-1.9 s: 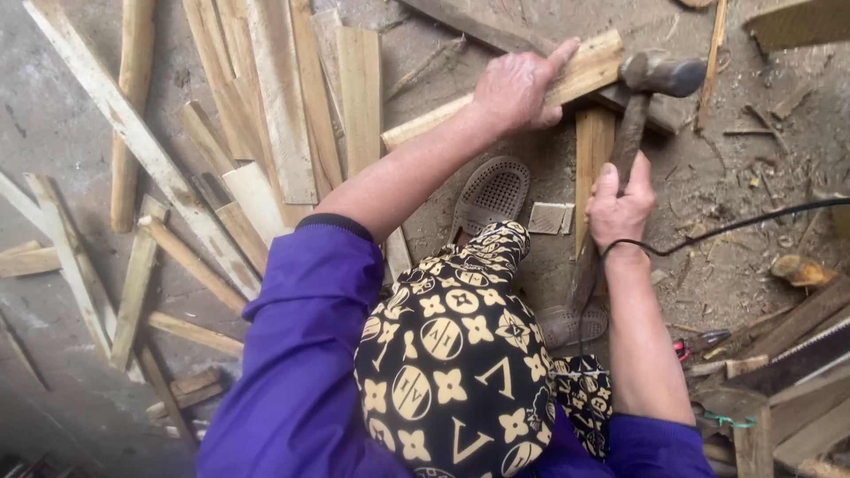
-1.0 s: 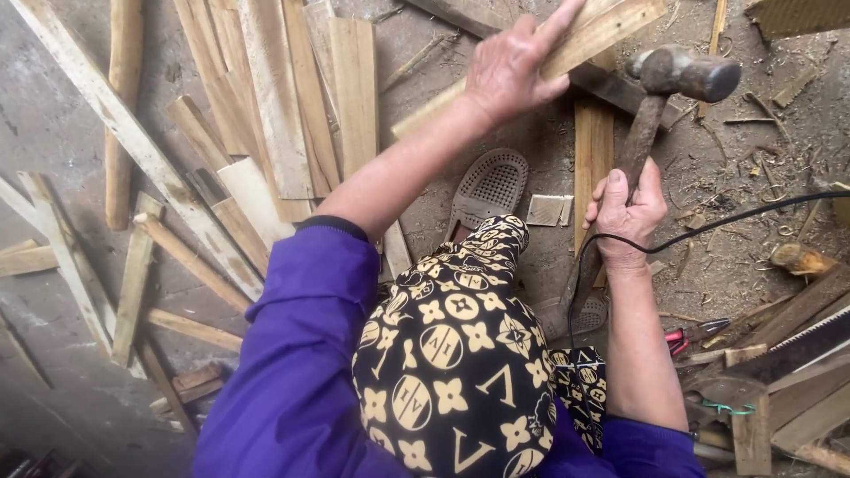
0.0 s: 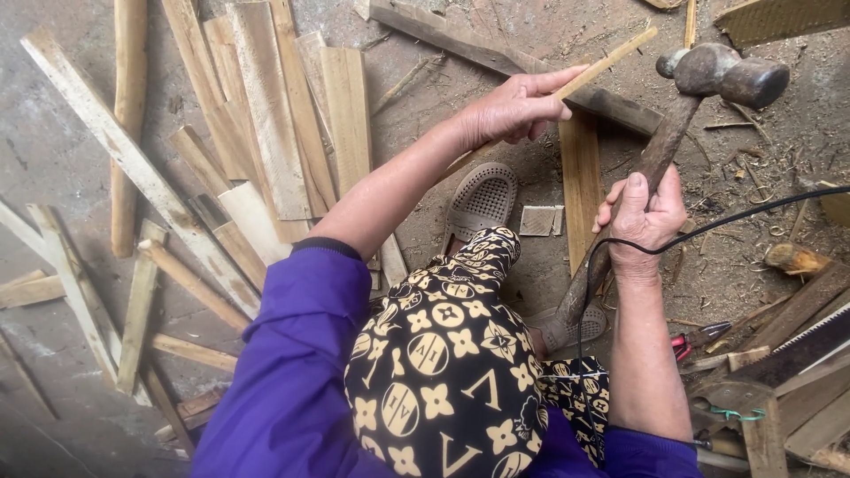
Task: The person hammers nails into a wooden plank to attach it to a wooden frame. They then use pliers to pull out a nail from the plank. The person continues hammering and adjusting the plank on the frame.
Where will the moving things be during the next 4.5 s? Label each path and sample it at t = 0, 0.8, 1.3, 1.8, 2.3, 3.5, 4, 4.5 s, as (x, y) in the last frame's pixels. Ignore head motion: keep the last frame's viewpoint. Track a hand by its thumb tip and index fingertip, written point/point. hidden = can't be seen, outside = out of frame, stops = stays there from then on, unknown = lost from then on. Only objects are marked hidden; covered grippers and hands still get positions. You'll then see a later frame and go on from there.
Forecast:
ball-peen hammer with wooden handle: (664, 143) (634, 144) (607, 153) (597, 158) (659, 150) (628, 143) (621, 126) (630, 125)
short light wooden plank: (555, 101) (518, 143) (509, 157) (507, 151) (519, 101) (511, 94) stops
left hand: (566, 115)/(590, 70) (546, 121)/(550, 137) (551, 129)/(540, 153) (545, 133)/(540, 142) (561, 93)/(567, 54) (513, 124)/(520, 60) stops
right hand: (636, 173)/(634, 182) (610, 177)/(606, 174) (591, 184)/(587, 198) (586, 192)/(577, 178) (636, 182)/(631, 168) (608, 176)/(606, 182) (607, 162)/(613, 143) (618, 162)/(613, 160)

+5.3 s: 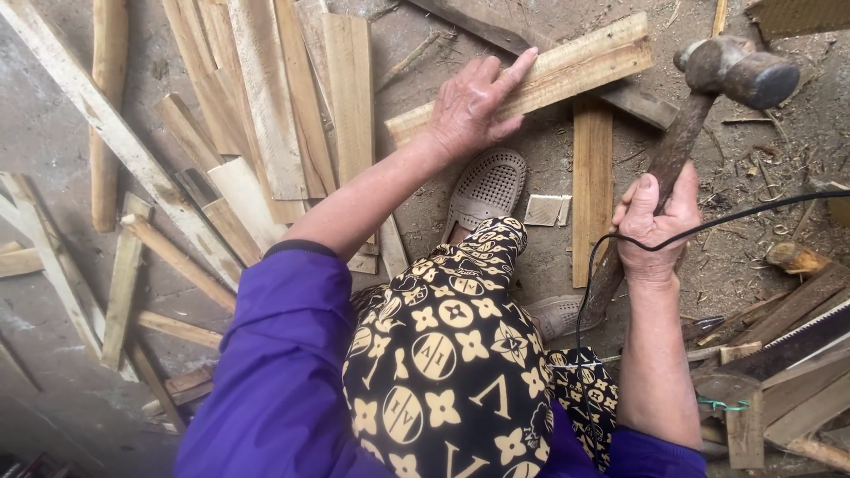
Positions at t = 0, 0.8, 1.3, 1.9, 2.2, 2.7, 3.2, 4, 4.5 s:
ball-peen hammer with wooden handle: (679, 141) (641, 125) (652, 117) (650, 155) (649, 151) (648, 141) (642, 129) (622, 123) (630, 128)
short light wooden plank: (523, 85) (539, 105) (542, 101) (527, 97) (527, 115) (524, 129) (523, 121) (520, 123) (524, 117)
long dark wooden beam: (518, 45) (518, 45) (518, 45) (518, 45) (537, 49) (566, 50) stops
left hand: (515, 116)/(528, 50) (523, 153)/(520, 87) (515, 151)/(520, 84) (524, 126)/(523, 71) (519, 132)/(538, 113) (520, 123)/(525, 143) (511, 114)/(511, 125) (519, 118)/(517, 128) (522, 108)/(498, 128)
right hand: (652, 176)/(651, 177) (620, 158)/(621, 148) (628, 149)/(644, 124) (626, 180)/(630, 176) (625, 180)/(638, 160) (633, 171)/(633, 152) (635, 151)/(627, 133) (612, 150)/(604, 132) (612, 166)/(621, 140)

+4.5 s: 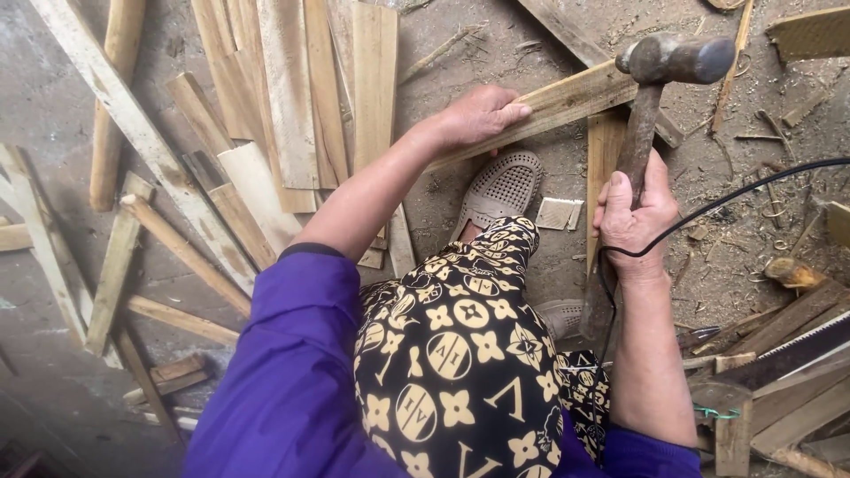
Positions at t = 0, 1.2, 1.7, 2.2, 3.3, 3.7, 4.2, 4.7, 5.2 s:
ball-peen hammer with wooden handle: (640, 133) (655, 172) (645, 161) (599, 210) stops
short light wooden plank: (534, 116) (532, 79) (527, 91) (526, 94) (520, 98) (518, 101) (522, 102) (507, 109) (503, 107)
small metal nail: hidden hidden hidden hidden hidden (683, 146) (623, 76) (621, 71) (612, 66)
left hand: (533, 107)/(507, 126) (537, 101)/(526, 46) (526, 126)/(512, 75) (526, 128)/(509, 68) (542, 113)/(544, 45) (545, 112)/(543, 49) (547, 117)/(542, 51) (560, 130)/(566, 46) (601, 82)/(609, 50)
right hand: (621, 169)/(631, 144) (631, 183)/(627, 171) (612, 185)/(622, 199) (660, 213)/(662, 216) (676, 179)/(675, 178) (682, 155)/(691, 143) (635, 82)/(627, 72) (629, 80)/(631, 73) (619, 72)/(632, 62)

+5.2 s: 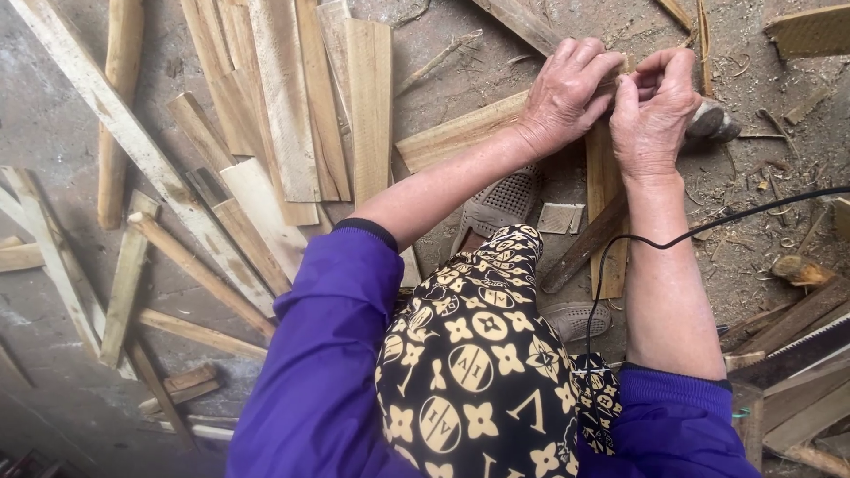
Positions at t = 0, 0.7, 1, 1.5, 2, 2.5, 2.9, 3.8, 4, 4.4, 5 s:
ball-peen hammer with wooden handle: (612, 216) (612, 216) (612, 216) (649, 168) (665, 165) (656, 140) (641, 135) (674, 155) (664, 161) (653, 149) (661, 143)
left hand: (612, 90)/(619, 59) (613, 79)/(619, 62) (617, 67)/(615, 67) (610, 66)/(609, 66) (608, 63)/(609, 63) (613, 63)/(609, 67) (608, 69)/(605, 67) (611, 71)/(606, 74) (617, 75)/(621, 33) (604, 120)/(606, 45) (611, 109)/(614, 37)
right hand: (631, 80)/(644, 71) (625, 76)/(641, 67) (637, 68)/(653, 69) (623, 175)/(636, 192) (628, 185)/(653, 189) (638, 164)/(664, 149) (630, 154)/(660, 129) (632, 169)/(644, 170) (633, 180)/(634, 170) (633, 164)/(641, 159) (644, 154)/(646, 155)

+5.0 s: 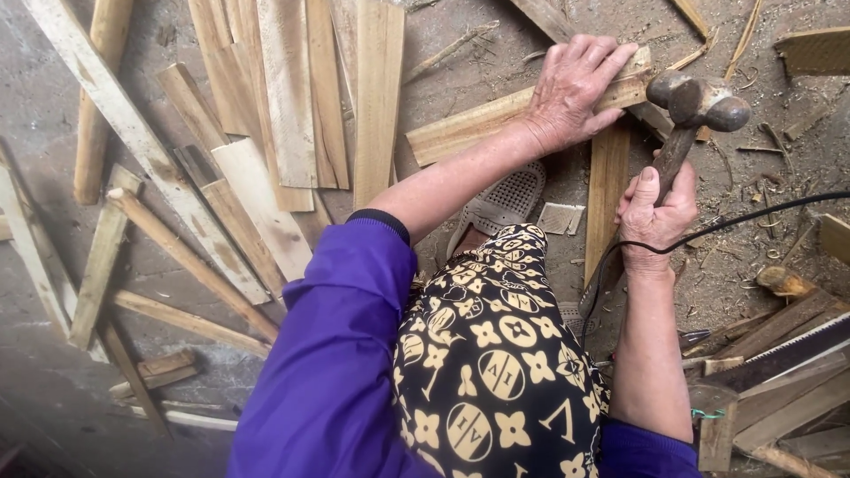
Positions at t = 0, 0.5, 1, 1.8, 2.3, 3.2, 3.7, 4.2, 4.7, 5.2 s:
ball-peen hammer with wooden handle: (672, 155) (666, 143) (654, 141) (639, 153) (662, 150) (666, 143) (652, 149) (640, 146) (635, 157) (622, 152)
right hand: (653, 165)/(654, 166) (648, 157)/(670, 134) (637, 157)/(663, 129) (630, 172)/(654, 143) (645, 167)/(674, 138) (643, 157)/(666, 136) (639, 164)/(659, 140) (628, 161)/(653, 136) (629, 179)/(651, 149) (628, 179)/(641, 143)

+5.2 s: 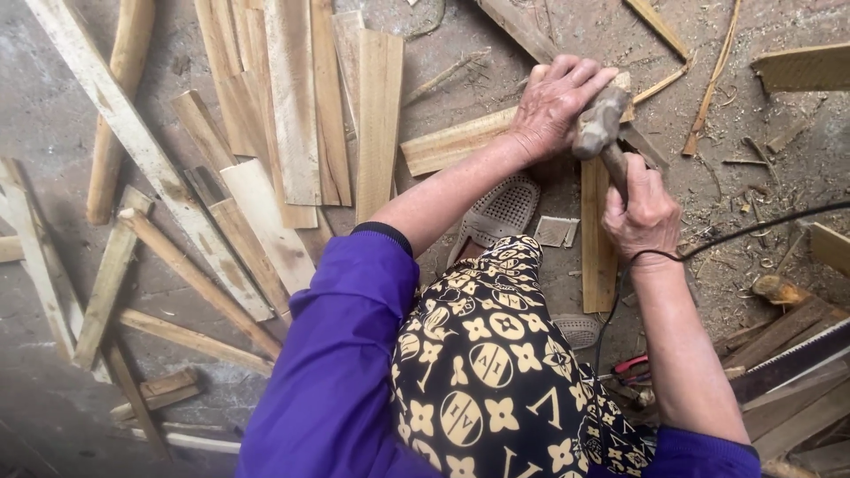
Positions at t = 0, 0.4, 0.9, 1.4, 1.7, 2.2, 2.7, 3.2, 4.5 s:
ball-peen hammer with wooden handle: (614, 162) (626, 163) (658, 159) (647, 162) (650, 159) (652, 154) (655, 158) (640, 146) (642, 162)
left hand: (604, 121)/(614, 72) (601, 141)/(617, 73) (620, 95)/(622, 87) (618, 91)/(617, 91) (619, 90)/(613, 90) (618, 89)/(612, 87) (617, 87)/(611, 87) (610, 85)/(607, 86) (605, 134)/(608, 53)
right hand: (621, 188)/(631, 154) (625, 186)/(632, 159) (638, 172)/(638, 172) (630, 173)/(637, 165) (631, 170)/(644, 153) (632, 166)/(647, 153) (634, 169)/(662, 147) (623, 161)/(644, 139) (631, 171)/(648, 150)

